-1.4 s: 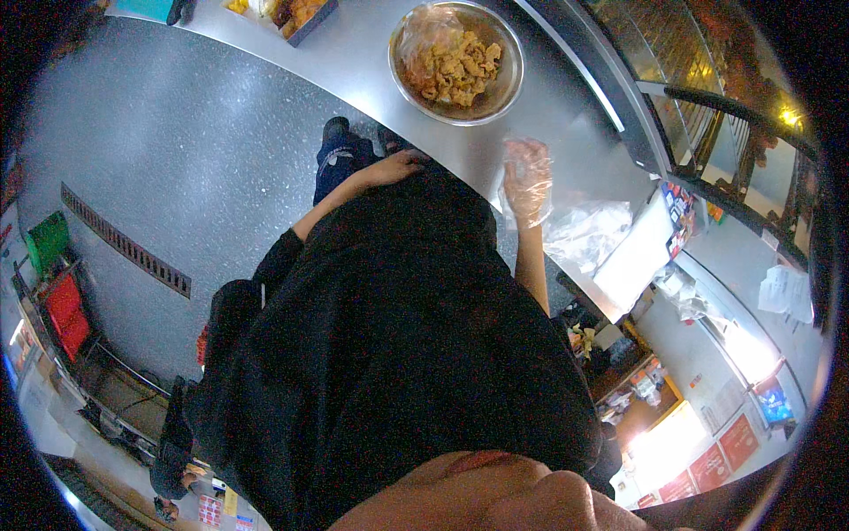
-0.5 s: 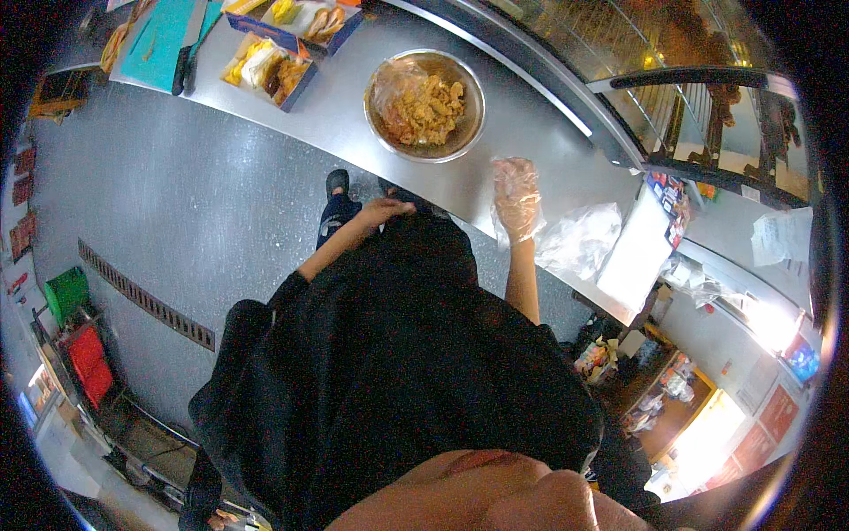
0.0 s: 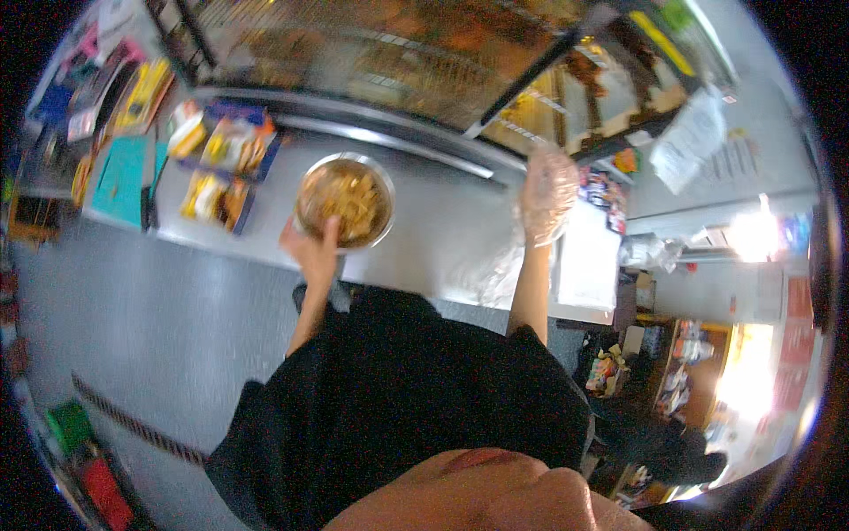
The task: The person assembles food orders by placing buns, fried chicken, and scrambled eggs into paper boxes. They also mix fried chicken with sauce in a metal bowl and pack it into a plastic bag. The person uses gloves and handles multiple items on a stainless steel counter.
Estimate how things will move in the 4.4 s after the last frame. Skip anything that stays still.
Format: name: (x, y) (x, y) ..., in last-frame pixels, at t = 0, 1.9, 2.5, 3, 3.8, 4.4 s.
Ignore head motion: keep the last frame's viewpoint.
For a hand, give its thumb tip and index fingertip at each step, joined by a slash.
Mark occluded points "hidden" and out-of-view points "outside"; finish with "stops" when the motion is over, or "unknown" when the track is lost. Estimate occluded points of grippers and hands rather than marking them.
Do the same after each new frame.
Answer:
metal bowl of fried chicken: (345, 202) (324, 200) (174, 252) (76, 255) (87, 86) (88, 87)
food warmer sliding glass door: (458, 60) (478, 58) (410, 24) hidden hidden hidden
left hand: (333, 225)/(293, 220) (309, 249)/(297, 239) (175, 304)/(176, 293) (71, 292)/(75, 284) (70, 106)/(76, 108) (71, 144)/(70, 128)
right hand: (540, 163)/(544, 146) (569, 62)/(584, 64) (337, 19)/(357, 1) (53, 249)/(49, 231) (105, 133)/(113, 129) (107, 129)/(111, 121)

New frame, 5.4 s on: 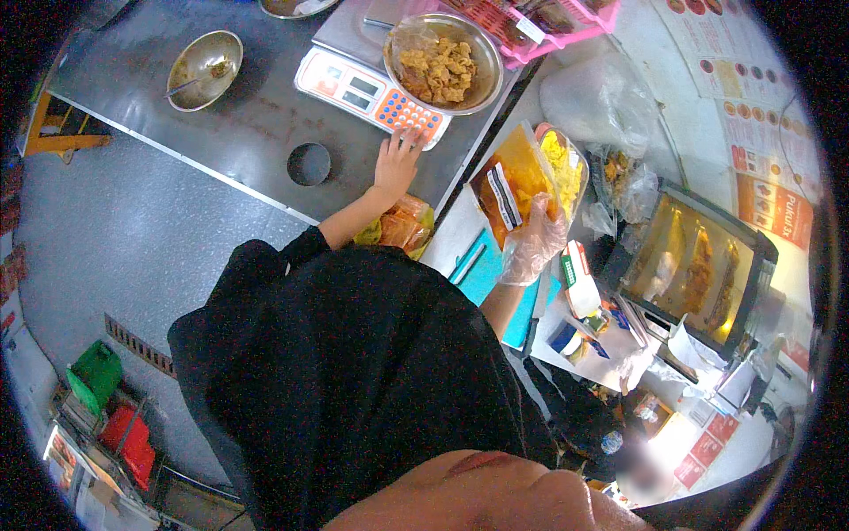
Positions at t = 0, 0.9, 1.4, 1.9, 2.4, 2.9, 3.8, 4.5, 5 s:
labelled sauce pouch: (515, 190) (478, 83) (459, 32) (477, 37) (464, 32) (428, 14) (437, 42) (446, 58) (454, 57)
left hand: (411, 164)/(425, 133) (380, 86)/(389, 63) (368, 53)/(369, 48) (440, 21)/(426, 18) (400, 40)/(392, 42) (391, 9)/(383, 9) (411, 22)/(397, 18) (460, 33)/(444, 33) (462, 36)/(447, 35)
right hand: (537, 201)/(539, 198) (537, 106)/(541, 94) (542, 51)/(537, 30) (426, 67)/(378, 47) (426, 54)/(417, 44) (413, 51)/(409, 39) (445, 54)/(424, 40) (465, 56)/(453, 49) (485, 65)/(462, 47)

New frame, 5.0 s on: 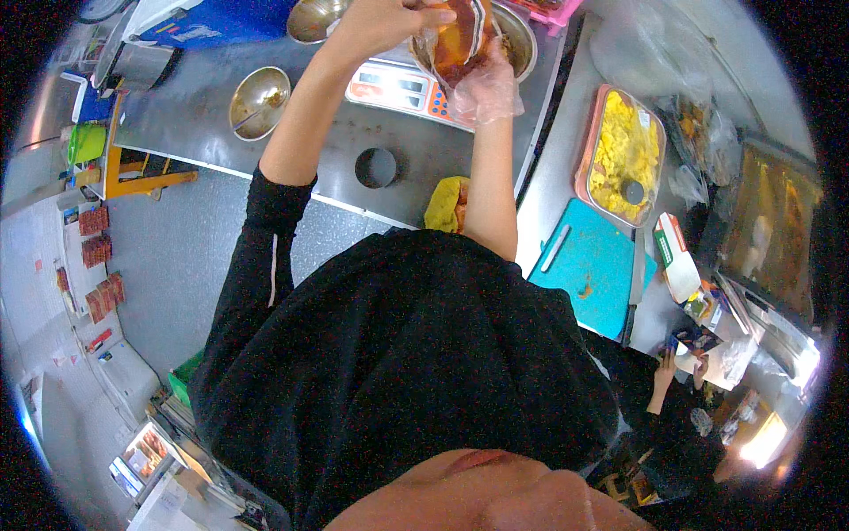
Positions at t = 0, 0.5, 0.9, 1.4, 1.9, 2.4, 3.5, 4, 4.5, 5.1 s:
labelled sauce pouch: (460, 36) (460, 36) (465, 33) (463, 33) (424, 54) (415, 133) (442, 130) stops
left hand: (446, 15)/(434, 19) (447, 16)/(435, 19) (456, 11)/(442, 16) (449, 11)/(437, 18) (374, 85)/(364, 76) (399, 98)/(396, 93) (444, 21)/(437, 15) (441, 7)/(451, 7) outside (455, 32)/(448, 30)
right hand: (500, 35)/(474, 25) (494, 29)/(477, 19) (510, 23)/(479, 7) (488, 28)/(464, 25) (448, 59)/(442, 45) (426, 134)/(428, 116) (473, 135)/(489, 154) (502, 38)/(509, 19) (481, 21)/(495, 20) (485, 52)/(487, 42)

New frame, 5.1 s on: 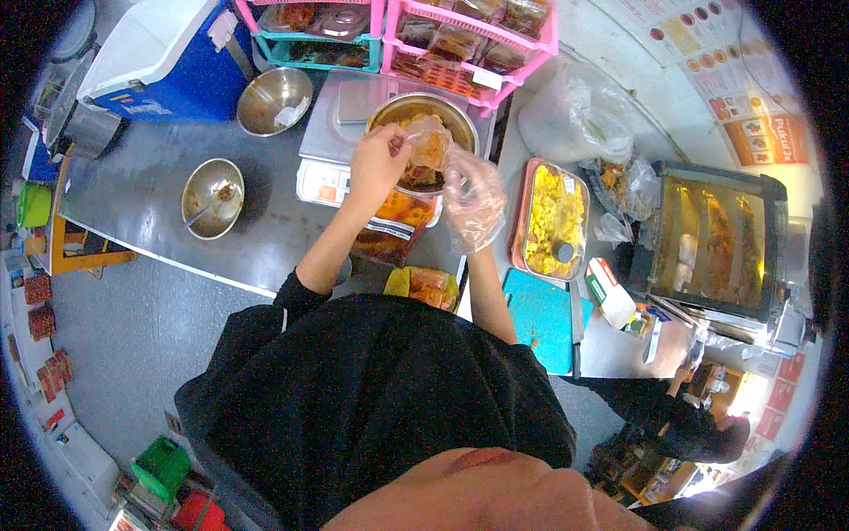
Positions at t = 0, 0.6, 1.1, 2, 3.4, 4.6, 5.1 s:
left hand: (412, 144)/(404, 140) (458, 193)/(453, 187) (486, 231)/(479, 223) (402, 343)/(395, 336) (33, 207)/(29, 203) unknown
right hand: (443, 170)/(444, 158) (463, 127)/(438, 121) (477, 134)/(453, 126) (330, 250)/(280, 252) (39, 162)/(40, 143) unknown

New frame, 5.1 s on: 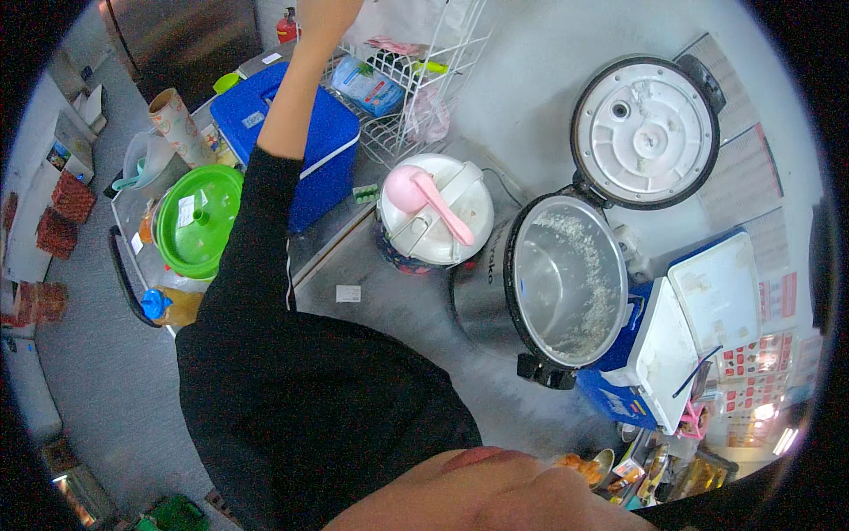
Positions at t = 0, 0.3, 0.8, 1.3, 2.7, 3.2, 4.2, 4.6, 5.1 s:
white paper liner: hidden (449, 125) (412, 337) (409, 340) (622, 504) outside (644, 502) (636, 499) (633, 495)
left hand: outside (395, 187)/(412, 166) (406, 381)/(411, 363) (404, 349)/(404, 340) (602, 503)/(614, 508) outside (644, 497)/(646, 490) (638, 495)/(638, 492) (627, 497)/(635, 492)
right hand: (612, 455)/(623, 433) (596, 482)/(608, 462) (580, 511)/(590, 494) (577, 526)/(587, 510) outside outside outside outside/(646, 529) outside/(643, 529)

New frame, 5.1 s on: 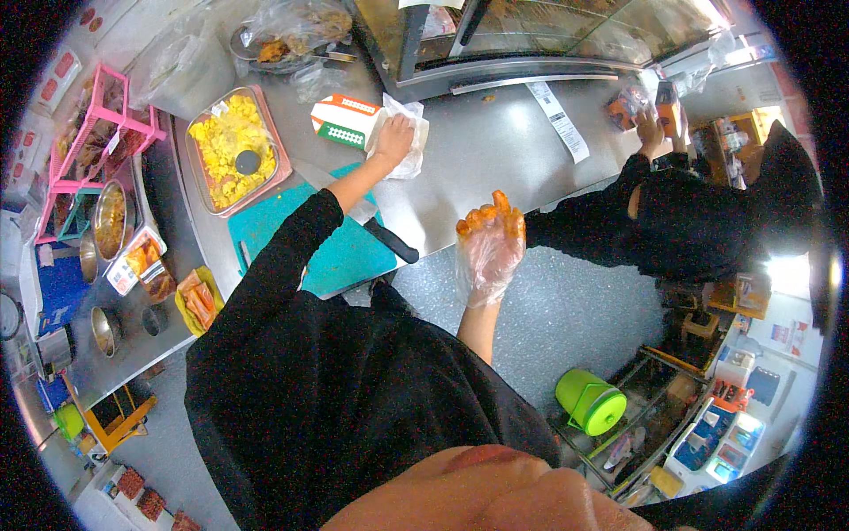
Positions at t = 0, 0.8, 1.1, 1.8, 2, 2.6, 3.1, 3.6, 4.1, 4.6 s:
white paper liner: (403, 137) (387, 139) (392, 136) (366, 132) stops
white, orange and green paper box: (358, 126) (352, 109) (361, 103) (361, 112) stops
left hand: (404, 151)/(408, 123) (379, 146)/(398, 135) (373, 156)/(404, 140) (291, 187)/(295, 174) (217, 322)/(217, 299) (198, 377)/(179, 383) (183, 349)/(167, 356) (193, 324)/(175, 328) (196, 320)/(187, 314) (114, 268)/(115, 264)
right hand: (523, 217)/(501, 194) (529, 236)/(507, 214) (524, 236)/(502, 215) (521, 225)/(498, 207) (500, 212)/(475, 194) (224, 232)/(205, 227) (390, 213)/(369, 196) (415, 185)/(395, 174) (303, 156)/(281, 151) (94, 228)/(91, 214)

